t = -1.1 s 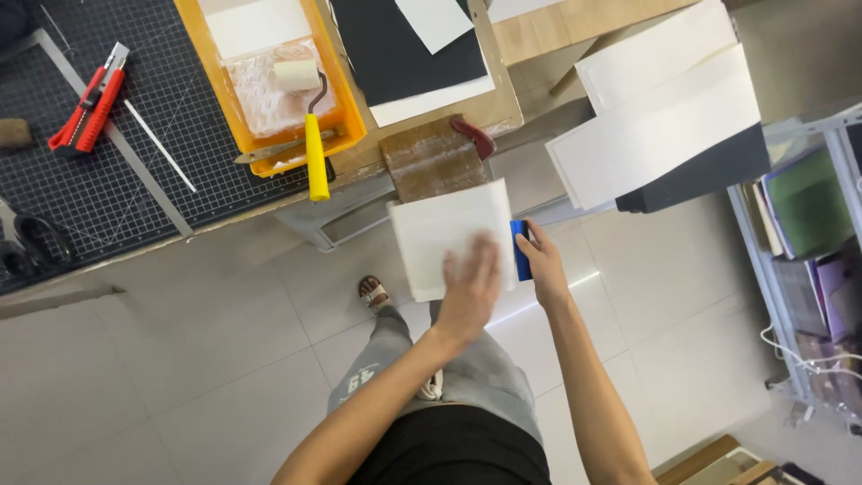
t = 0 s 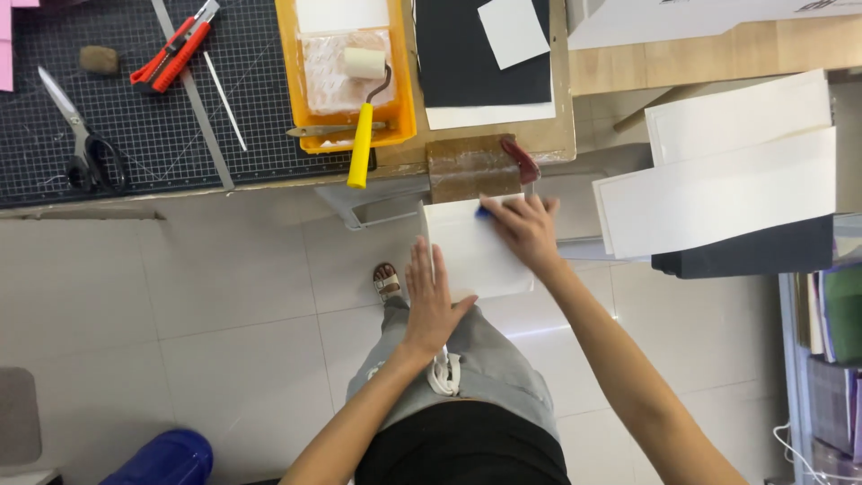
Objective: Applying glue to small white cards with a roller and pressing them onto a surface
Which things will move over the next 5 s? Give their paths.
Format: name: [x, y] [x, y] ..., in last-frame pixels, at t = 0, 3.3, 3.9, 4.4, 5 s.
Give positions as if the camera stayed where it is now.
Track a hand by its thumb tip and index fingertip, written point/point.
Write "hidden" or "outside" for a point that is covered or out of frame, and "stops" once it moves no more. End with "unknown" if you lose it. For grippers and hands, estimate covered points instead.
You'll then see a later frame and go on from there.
white paper-covered box: [478, 248] outside stops
blue squeegee: [485, 210] [267, 95] [260, 94] stops
beige cardboard box: hidden outside [456, 267] [494, 242] [481, 247]
yellow-handled glue roller: [366, 110] [366, 110] [366, 110] [366, 110] [359, 75]
left hand: [476, 295]/[434, 245] outside [342, 249]/[340, 264] [457, 239]/[450, 222] [328, 156]/[313, 108]
right hand: [497, 217]/[484, 200] [259, 129]/[268, 78] [390, 304]/[395, 278] [474, 303]/[501, 282] [339, 136]/[359, 84]

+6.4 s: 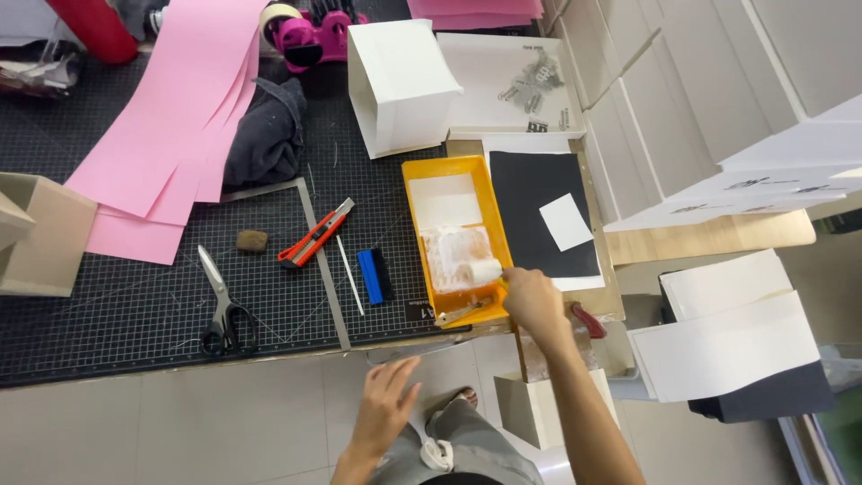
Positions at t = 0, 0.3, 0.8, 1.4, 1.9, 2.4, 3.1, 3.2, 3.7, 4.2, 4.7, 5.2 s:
beige cardboard box: [550, 408] [550, 408] [550, 408] [554, 402] [551, 395] [552, 397] [548, 394] [552, 398] [552, 390] [548, 391] [550, 394] [552, 398]
yellow-handled glue roller: [500, 275] [484, 273] [500, 253] [675, 434] [650, 447] [658, 426] [653, 414] [681, 407] [619, 417] [617, 438] [612, 466] [645, 440]
left hand: [421, 387]/[420, 359] [402, 398]/[403, 375] [506, 471]/[480, 443] [566, 443]/[578, 434] [562, 439]/[566, 428] [565, 438]/[560, 425] [563, 436]/[556, 422] [567, 441]/[569, 419] [564, 429]/[559, 411] [562, 428]/[556, 414] [566, 434]/[560, 418] [567, 438]/[563, 423]
right hand: [513, 281]/[500, 274] [508, 279]/[488, 264] [530, 266]/[509, 260] [712, 438]/[679, 420] [681, 454]/[652, 447] [687, 435]/[658, 425] [688, 421]/[660, 412] [713, 416]/[687, 404] [659, 425]/[633, 416] [651, 449]/[624, 440] [654, 475]/[627, 467] [680, 450]/[654, 439]

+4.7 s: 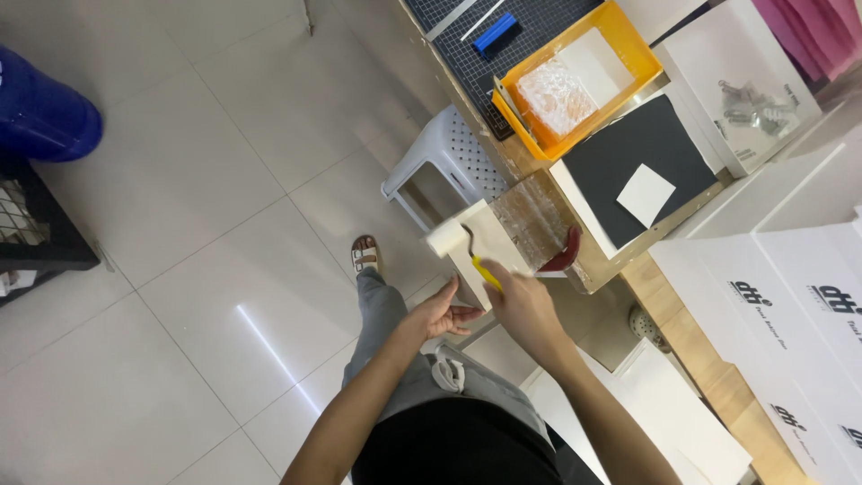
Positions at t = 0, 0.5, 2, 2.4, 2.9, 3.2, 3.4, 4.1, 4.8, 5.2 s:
yellow-handled glue roller: [475, 259] [517, 279] [531, 251] [523, 286] [477, 254] [529, 322] [484, 264] [528, 321] [473, 257] [493, 249]
left hand: [456, 275]/[459, 286] [453, 274]/[457, 287] [454, 278]/[456, 287] [453, 277]/[455, 285] [452, 273]/[454, 284] [447, 273]/[444, 282] [445, 272]/[431, 277] [444, 264]/[461, 276] [442, 268]/[449, 285] [440, 268]/[449, 279]
right hand: [492, 297]/[483, 273] [529, 308]/[523, 284] [540, 276]/[533, 253] [534, 316]/[526, 289] [490, 284]/[482, 258] [543, 352]/[536, 326] [500, 298]/[493, 276] [537, 352]/[532, 328] [489, 289]/[481, 270] [503, 278]/[498, 258]

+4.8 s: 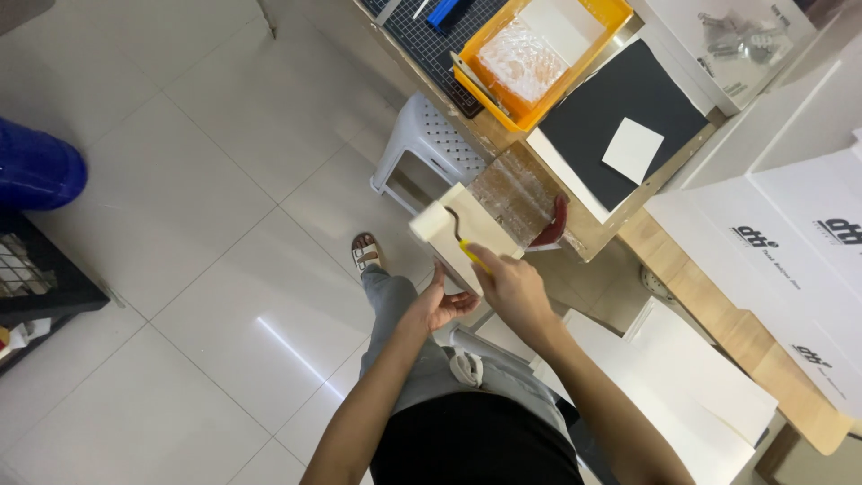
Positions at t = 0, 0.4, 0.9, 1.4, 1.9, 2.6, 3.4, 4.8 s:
yellow-handled glue roller: [463, 245] [484, 233] [486, 210] [495, 223] [537, 270] [523, 283] [456, 237] [496, 208]
right hand: [485, 276]/[474, 257] [498, 261]/[491, 241] [503, 242]/[493, 221] [511, 251]/[501, 229] [555, 300]/[544, 278] [542, 310]/[531, 289] [473, 261]/[463, 243] [511, 228]/[501, 210]

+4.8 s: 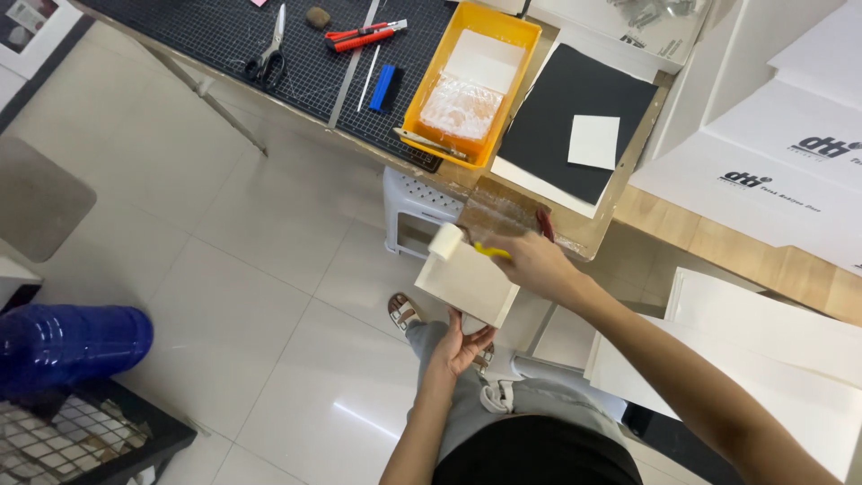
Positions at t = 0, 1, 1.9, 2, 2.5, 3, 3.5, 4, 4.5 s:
beige cardboard box: [469, 279] hidden [481, 266] [481, 266] [481, 266] [481, 266] [481, 266] hidden hidden
yellow-handled glue roller: [477, 248] [467, 133] stops
long white paper sheet: [727, 393] [727, 393] [727, 393] [727, 393] [718, 375] [763, 373] [675, 388] [563, 319] [543, 304]
right hand: [496, 261]/[482, 247] [563, 163]/[544, 152] [667, 351]/[728, 358] [673, 355]/[724, 358] [682, 355]/[729, 361] [689, 354]/[683, 342] [716, 369]/[715, 364] [586, 269]/[588, 271] [578, 261]/[578, 261]

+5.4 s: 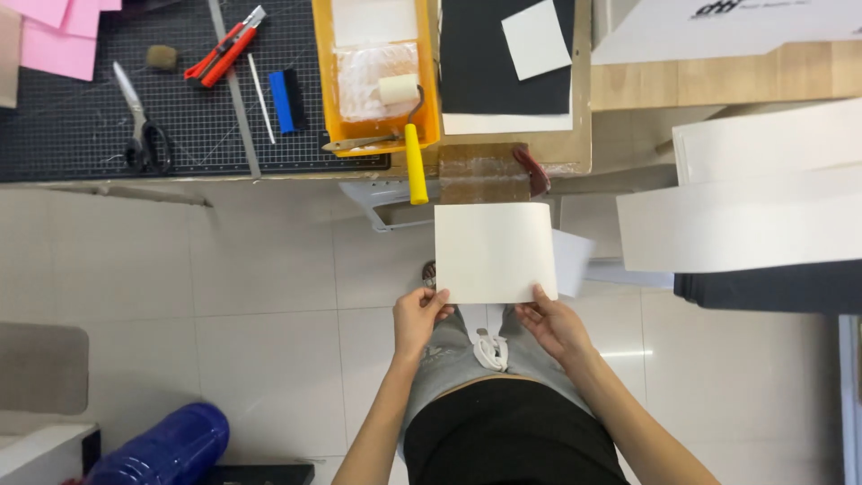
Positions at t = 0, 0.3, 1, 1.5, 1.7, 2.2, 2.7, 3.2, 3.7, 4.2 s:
long white paper sheet: [498, 253] [498, 252] [499, 251] [499, 252] [498, 253] [499, 248] [499, 249] [499, 248] [494, 248] [523, 237]
left hand: [451, 291]/[447, 299] [448, 290]/[447, 299] [446, 288]/[448, 298] [444, 256]/[435, 255] [443, 247]/[440, 251] [444, 246]/[443, 250] [441, 246]/[442, 251] [443, 246]/[444, 251] [463, 253]/[454, 219] [491, 245]/[497, 224]
right hand: [535, 285]/[526, 293] [540, 284]/[534, 287] [540, 281]/[536, 291] [540, 284]/[536, 292] [540, 283]/[537, 293] [541, 281]/[538, 291] [542, 280]/[538, 291] [542, 277]/[539, 288] [522, 273]/[519, 271] [503, 288]/[502, 235]

